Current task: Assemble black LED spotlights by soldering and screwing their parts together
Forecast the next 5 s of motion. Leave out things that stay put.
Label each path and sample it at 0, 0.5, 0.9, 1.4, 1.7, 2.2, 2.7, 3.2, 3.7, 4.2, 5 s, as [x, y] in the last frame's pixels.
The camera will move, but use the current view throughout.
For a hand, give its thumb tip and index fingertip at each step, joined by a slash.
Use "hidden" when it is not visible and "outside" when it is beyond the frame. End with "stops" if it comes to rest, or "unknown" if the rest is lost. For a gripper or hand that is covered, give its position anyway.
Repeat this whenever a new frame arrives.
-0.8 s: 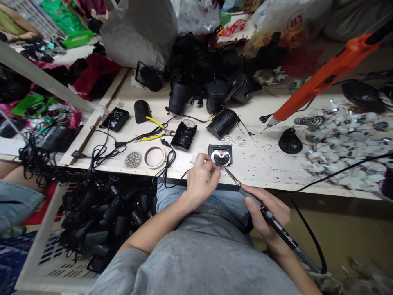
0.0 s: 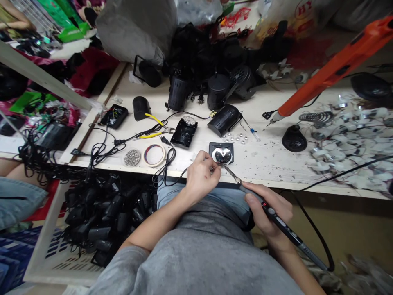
soldering iron: [274, 216] [269, 212] [266, 210] [265, 210] [265, 210] [277, 217] [282, 215] [284, 216] [282, 216] [268, 212] [264, 209]
right hand: [248, 193]/[242, 184] [244, 192]/[240, 182] [242, 190]/[237, 180] [241, 190]/[236, 181] [242, 190]/[237, 181] [253, 195]/[246, 186] [257, 194]/[251, 185] [259, 193]/[254, 185] [256, 193]/[250, 185] [246, 192]/[240, 187] [243, 189]/[237, 182]

